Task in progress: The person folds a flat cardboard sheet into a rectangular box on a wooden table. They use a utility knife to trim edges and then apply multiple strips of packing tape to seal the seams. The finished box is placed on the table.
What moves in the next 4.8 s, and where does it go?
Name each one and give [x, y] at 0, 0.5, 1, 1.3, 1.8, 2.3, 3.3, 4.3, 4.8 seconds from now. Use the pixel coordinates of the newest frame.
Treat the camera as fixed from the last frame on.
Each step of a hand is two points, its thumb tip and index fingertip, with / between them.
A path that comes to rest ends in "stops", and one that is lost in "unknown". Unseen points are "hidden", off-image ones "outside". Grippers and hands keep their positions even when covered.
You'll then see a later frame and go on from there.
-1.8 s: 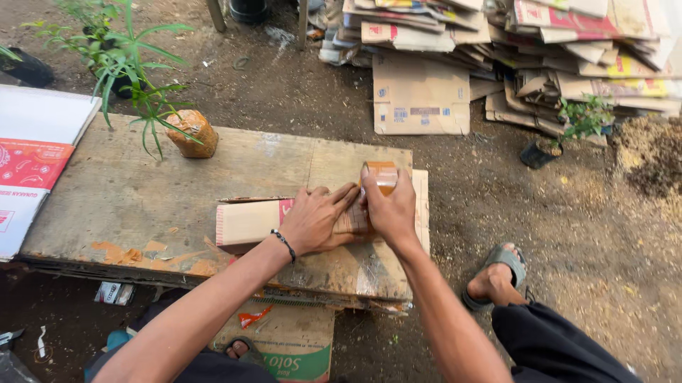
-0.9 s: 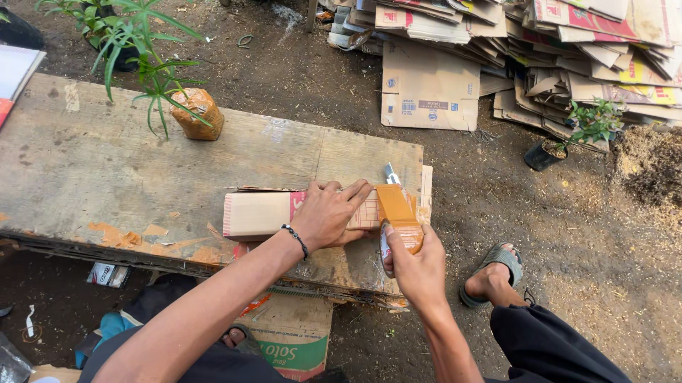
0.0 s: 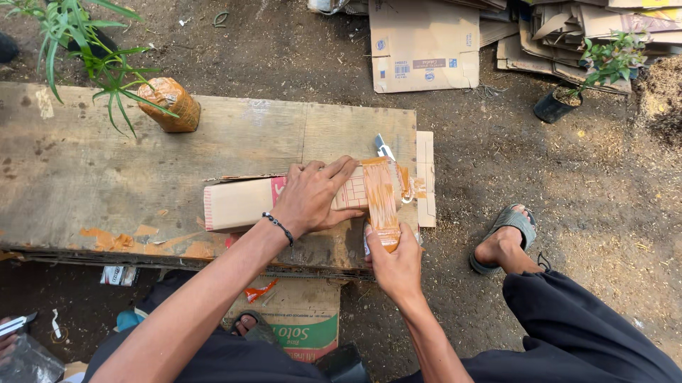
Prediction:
brown packing tape roll: [383, 240] [376, 233] [366, 237] [363, 240] [371, 237] [374, 240] [376, 242] [376, 246] [376, 248]
silver utility knife: [389, 160] [389, 160] [389, 160] [389, 160] [389, 160] [389, 160] [430, 166] [414, 219] [408, 126]
left hand: [362, 218]/[353, 159] [361, 212]/[385, 181] [356, 205]/[381, 175] [365, 229]/[341, 207] [378, 222]/[361, 205] [379, 225]/[368, 206] [386, 230]/[365, 206] stops
right hand: [370, 228]/[378, 228] [359, 225]/[367, 228] [354, 233]/[361, 225] [375, 224]/[362, 223] [396, 206]/[402, 194] [409, 142]/[411, 137] [431, 169]/[436, 171] [431, 218]/[437, 213] [406, 135]/[408, 119]

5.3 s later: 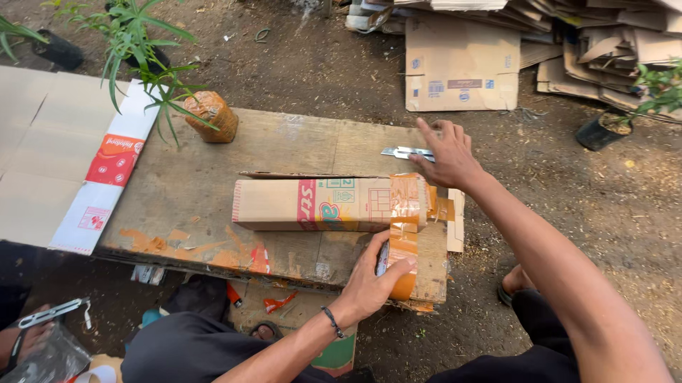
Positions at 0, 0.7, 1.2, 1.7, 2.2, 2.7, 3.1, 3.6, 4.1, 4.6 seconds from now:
brown packing tape roll: [399, 272] [396, 273] [364, 254] [369, 263] stops
left hand: [411, 262]/[400, 234] [417, 271]/[394, 237] [380, 276]/[388, 248] [396, 287]/[388, 246] [387, 293]/[393, 252] [389, 280]/[387, 244] [387, 277]/[383, 239] [395, 275]/[397, 245] [406, 296]/[404, 226] [388, 243]/[393, 160]
right hand: [411, 154]/[417, 117] [410, 218]/[393, 201] [399, 232]/[392, 199] [454, 177]/[461, 149] [398, 260]/[394, 248] [407, 269]/[408, 263] [411, 275]/[413, 264] [419, 282]/[423, 267] [442, 249]/[442, 230] [426, 225]/[422, 205]

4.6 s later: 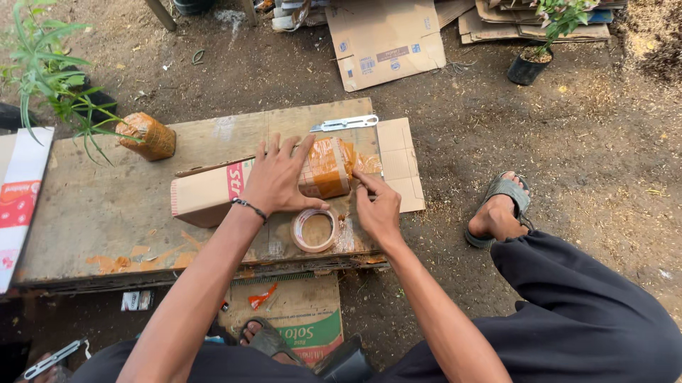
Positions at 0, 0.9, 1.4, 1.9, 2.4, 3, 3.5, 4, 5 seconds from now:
brown packing tape roll: [315, 230] [315, 230] [315, 230] [315, 230] [315, 230] [327, 216] [303, 174] [308, 185] [314, 200]
left hand: [329, 209]/[309, 131] [332, 199]/[311, 140] [334, 199]/[311, 139] [335, 197]/[310, 137] [268, 217]/[247, 137] [271, 196]/[244, 152] [267, 178]/[275, 164] [270, 189]/[285, 175] [300, 201]/[307, 172]
right hand: [362, 184]/[355, 167] [357, 193]/[354, 167] [352, 194]/[351, 166] [356, 189]/[353, 164] [325, 236]/[362, 253] [335, 225]/[353, 214] [308, 190]/[328, 180] [308, 201]/[331, 193] [311, 218]/[331, 199]

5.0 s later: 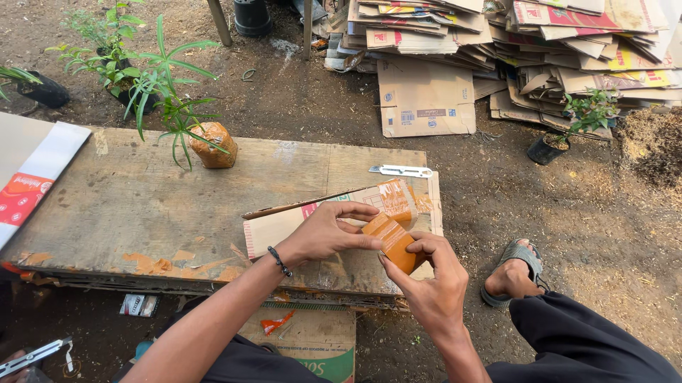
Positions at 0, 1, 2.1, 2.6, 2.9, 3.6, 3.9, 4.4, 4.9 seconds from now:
brown packing tape roll: [390, 244] [384, 231] [365, 263] [362, 254] [364, 254] [371, 241] [372, 230] [371, 227] [374, 244]
left hand: [377, 242]/[378, 214] [357, 198]/[360, 198] [336, 176]/[329, 176] [340, 183]/[333, 184] [342, 194]/[334, 195] [348, 257]/[328, 186] [355, 253]/[325, 184] [349, 220]/[337, 199] [346, 230]/[339, 200]
right hand: [388, 260]/[412, 247] [374, 246]/[401, 225] [347, 260]/[363, 256] [343, 250]/[361, 244] [346, 248]/[362, 245] [351, 235]/[363, 233] [351, 224]/[369, 218] [350, 217]/[362, 215] [355, 235]/[366, 232]

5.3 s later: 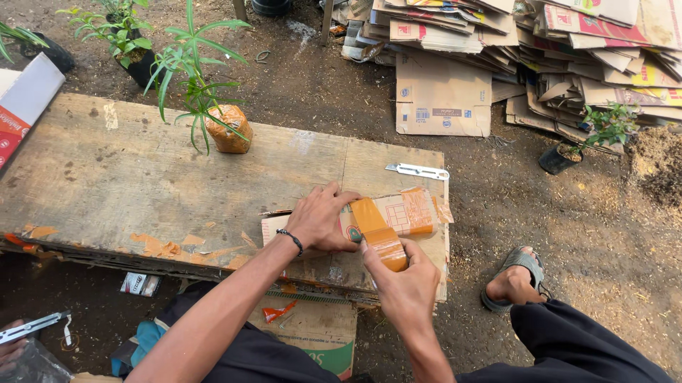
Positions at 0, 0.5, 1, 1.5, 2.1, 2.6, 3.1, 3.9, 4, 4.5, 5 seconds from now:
brown packing tape roll: [385, 253] [386, 271] [379, 285] [372, 291] [369, 288] [371, 285] [378, 245] [364, 220] [365, 221] [365, 264] [362, 271]
left hand: [358, 247]/[357, 198] [354, 248]/[364, 196] [353, 249]/[366, 194] [350, 248]/[366, 193] [344, 239]/[378, 234] [339, 259]/[339, 188] [332, 239]/[337, 196] [340, 241]/[318, 187] [341, 242]/[316, 187] [340, 247]/[313, 193] [339, 248]/[312, 191]
right hand: [367, 246]/[378, 243] [369, 266]/[385, 262] [366, 278]/[378, 275] [362, 281]/[372, 281] [355, 283]/[362, 276] [355, 287]/[368, 271] [363, 259]/[380, 233] [344, 221]/[361, 211] [346, 222]/[363, 215] [350, 263]/[364, 258] [349, 272]/[362, 267]

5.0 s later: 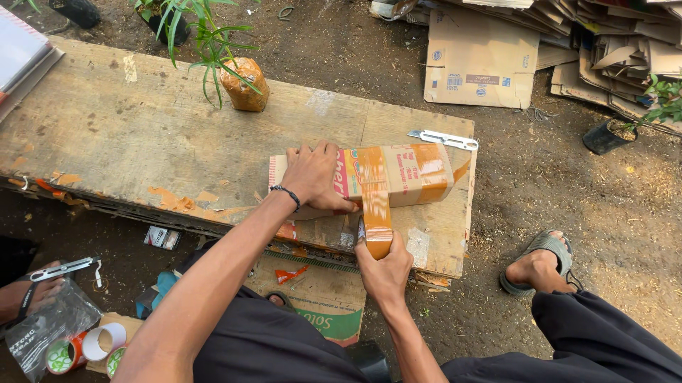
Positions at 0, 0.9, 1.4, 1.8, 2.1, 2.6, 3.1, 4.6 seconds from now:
long printed cardboard box: [360, 179] [356, 175] [356, 176] [356, 178] [355, 174] [357, 178] [357, 180] [349, 166]
brown packing tape roll: [376, 238] [373, 160] [372, 166] [373, 168] [372, 161] [376, 179] [379, 225] [357, 153]
left hand: [353, 213]/[329, 153] [346, 229]/[343, 149] [342, 189]/[348, 143] [354, 203]/[348, 150] [339, 206]/[342, 142] [341, 190]/[340, 144] [336, 182]/[341, 145] [333, 181]/[336, 153]
right hand: [362, 239]/[376, 234] [355, 164]/[359, 159] [353, 171]/[360, 166] [354, 172]/[360, 167] [352, 165]/[359, 162] [355, 179]/[369, 171] [359, 224]/[371, 220] [341, 161]/[351, 146]

